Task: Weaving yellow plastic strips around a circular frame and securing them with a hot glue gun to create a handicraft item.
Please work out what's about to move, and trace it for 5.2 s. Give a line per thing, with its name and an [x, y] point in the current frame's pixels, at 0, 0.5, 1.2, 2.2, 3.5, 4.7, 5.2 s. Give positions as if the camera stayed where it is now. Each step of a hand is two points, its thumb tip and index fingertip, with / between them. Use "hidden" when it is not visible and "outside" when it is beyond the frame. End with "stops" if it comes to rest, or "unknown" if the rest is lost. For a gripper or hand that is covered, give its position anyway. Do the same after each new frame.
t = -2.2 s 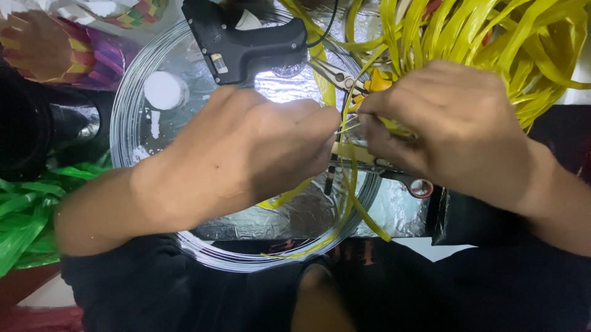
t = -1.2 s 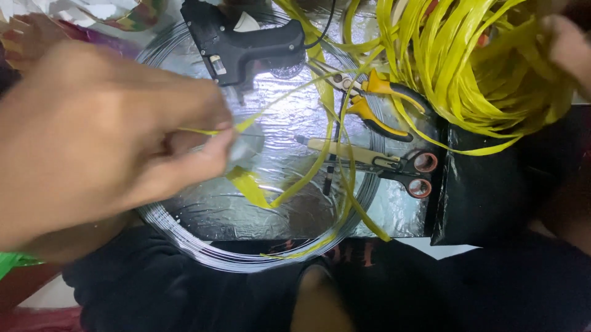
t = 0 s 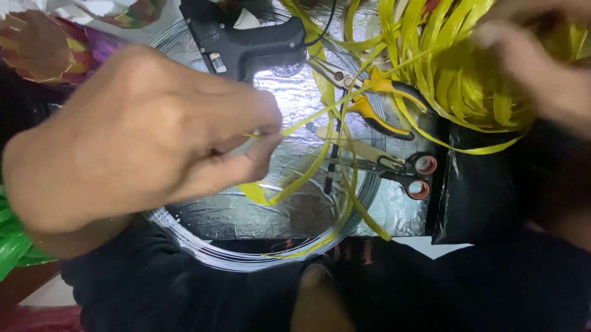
thin metal wire partly wrapped in yellow: [277, 134] [298, 92] [366, 77] [345, 95] [361, 131] [364, 99] [382, 99]
yellow plastic strip: [379, 78] [385, 25] [403, 120] [424, 151] [424, 120] [408, 152] [461, 126]
left hand: [268, 132]/[249, 140] [300, 87]/[295, 99] [325, 76]/[323, 84] [338, 93]/[327, 97] [343, 140]/[349, 134] [334, 101]/[349, 105] [366, 111]/[372, 100]
right hand: [478, 38]/[456, 50] [420, 175]/[392, 151] [348, 122]/[344, 118] [360, 198]/[333, 176] [370, 136]/[372, 125] [373, 111]/[382, 107] [392, 80]/[396, 74]

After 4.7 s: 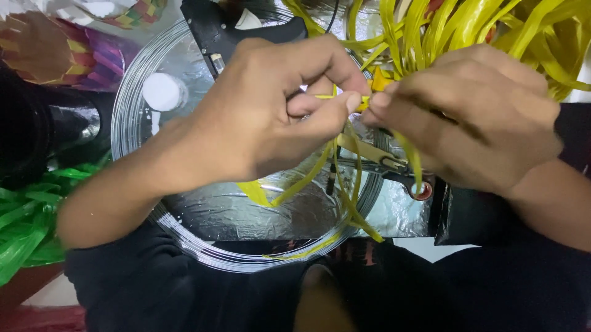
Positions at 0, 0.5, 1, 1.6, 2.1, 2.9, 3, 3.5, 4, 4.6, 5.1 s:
thin metal wire partly wrapped in yellow: [364, 98] [383, 97] [370, 81] [368, 93] [381, 95] [382, 89] [371, 83] [369, 79] [390, 88] [368, 76] [372, 82]
yellow plastic strip: [409, 152] [464, 125] [513, 45] [375, 82] [447, 85] [397, 58] [391, 65] [375, 78] [441, 82] [405, 89] [379, 85]
left hand: [333, 100]/[349, 104] [366, 109]/[372, 99] [353, 83]/[351, 82] [357, 95]/[353, 96] [362, 109]/[361, 98] [361, 94]/[365, 89] [360, 87]/[363, 87] [361, 83]/[363, 81] [364, 88]/[377, 77] [358, 78]/[364, 75] [361, 85]/[368, 83]
right hand: [373, 110]/[382, 105] [392, 78]/[397, 72] [417, 92]/[448, 19] [371, 97]/[375, 97] [392, 70]/[396, 73] [430, 72]/[419, 57] [389, 91]/[401, 70] [379, 102]/[380, 78] [397, 66]/[401, 57] [366, 93]/[379, 72] [379, 80]/[403, 75]

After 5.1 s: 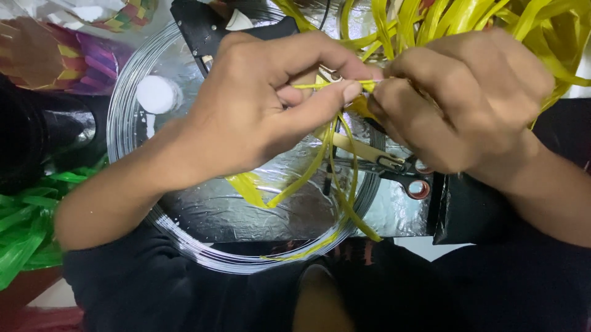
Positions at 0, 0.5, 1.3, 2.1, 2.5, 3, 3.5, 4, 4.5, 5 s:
thin metal wire partly wrapped in yellow: [364, 83] [383, 91] [389, 93] [372, 60] [355, 75] [387, 82] [368, 58] [355, 91] [358, 60] [354, 58]
yellow plastic strip: [371, 87] [442, 85] [445, 80] [396, 40] [363, 77] [479, 95] [389, 8] [391, 155] [433, 113] [461, 101]
left hand: [352, 87]/[360, 85] [354, 97]/[370, 82] [327, 80]/[375, 85] [338, 65]/[348, 62] [340, 76]/[356, 73] [338, 73]/[373, 70] [346, 67]/[354, 57] [356, 95]/[362, 98] [279, 45]/[322, 39] [226, 69]/[283, 62]
right hand: [371, 81]/[396, 75] [398, 71]/[405, 70] [404, 64]/[405, 62] [404, 79]/[398, 88] [368, 97]/[371, 84] [397, 50]/[396, 51] [397, 73]/[424, 39] [391, 115]/[365, 100] [387, 93]/[403, 59] [413, 42]/[411, 46]

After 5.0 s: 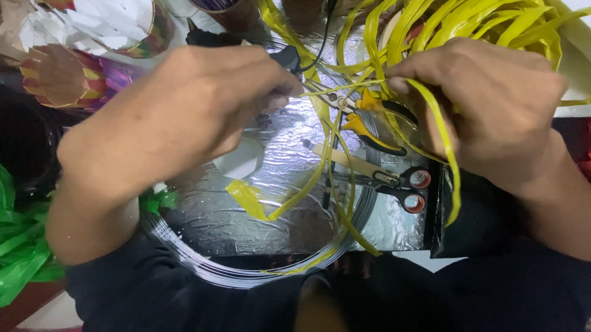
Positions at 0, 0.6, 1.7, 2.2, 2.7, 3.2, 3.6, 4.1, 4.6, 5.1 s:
thin metal wire partly wrapped in yellow: [346, 88] [352, 107] [351, 104] [363, 117] [374, 111] [382, 98] [355, 116] [367, 116] [382, 115] [367, 104]
yellow plastic strip: [440, 124] [423, 149] [423, 144] [433, 163] [481, 125] [363, 60] [363, 103] [458, 160] [488, 116] [381, 59]
left hand: [235, 96]/[284, 90] [322, 110]/[305, 105] [319, 91]/[304, 102] [347, 118]/[329, 124] [322, 119]/[367, 113] [350, 107]/[353, 101] [341, 117]/[355, 115] [348, 118]/[357, 116] [332, 121]/[372, 116] [347, 110]/[356, 99]
right hand: [396, 74]/[395, 78] [383, 105]/[383, 102] [381, 105]/[384, 100] [373, 117]/[372, 116] [381, 93]/[381, 93] [391, 100]/[448, 45] [388, 124]/[358, 130] [374, 126]/[377, 119] [380, 97]/[389, 95] [381, 127]/[387, 84]

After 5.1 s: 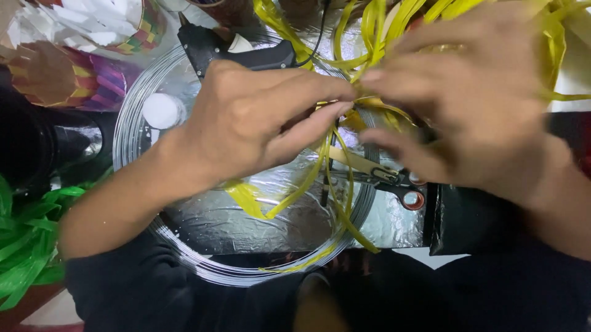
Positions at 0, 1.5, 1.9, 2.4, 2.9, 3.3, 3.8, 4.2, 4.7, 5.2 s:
thin metal wire partly wrapped in yellow: [362, 99] [362, 99] [356, 94] [338, 98] [357, 101] [367, 93] [353, 102] [363, 100] [376, 102] [365, 94]
yellow plastic strip: [377, 51] [473, 96] [363, 52] [364, 128] [463, 98] [369, 53] [362, 80] [464, 115] [491, 64] [363, 95]
left hand: [341, 105]/[350, 93] [310, 93]/[350, 87] [342, 103]/[347, 90] [337, 103]/[341, 96] [313, 100]/[351, 100] [320, 95]/[354, 89] [336, 103]/[355, 91] [335, 109]/[352, 95] [334, 101]/[362, 95] [333, 99]/[355, 91]
right hand: [378, 122]/[383, 78] [368, 71]/[373, 77] [380, 73]/[391, 42] [351, 116]/[354, 93] [367, 80]/[366, 84] [370, 84]/[400, 56] [377, 88]/[362, 88] [369, 91]/[372, 94] [379, 67]/[381, 66] [368, 104]/[363, 75]

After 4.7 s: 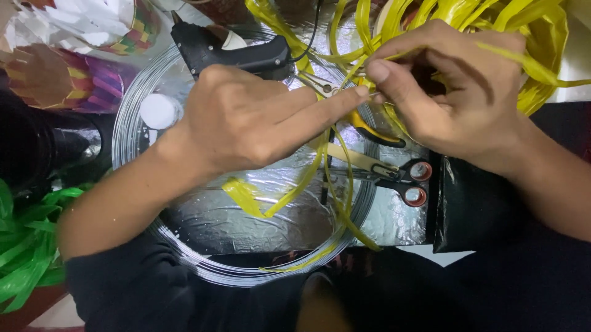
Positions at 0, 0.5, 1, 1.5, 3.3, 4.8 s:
thin metal wire partly wrapped in yellow: [372, 94] [360, 86] [358, 87] [351, 87] [357, 11] [364, 95]
yellow plastic strip: [489, 50] [358, 87] [475, 94] [474, 96] [441, 11] [484, 81]
left hand: [328, 94]/[357, 87] [327, 92]/[349, 83] [324, 97]/[345, 83] [307, 96]/[345, 79] [233, 39]/[231, 14] [333, 83]/[339, 95]
right hand: [374, 58]/[376, 57] [363, 97]/[358, 67] [369, 82]/[374, 83] [375, 75]/[388, 72] outside/[459, 44] [369, 82]/[372, 82]

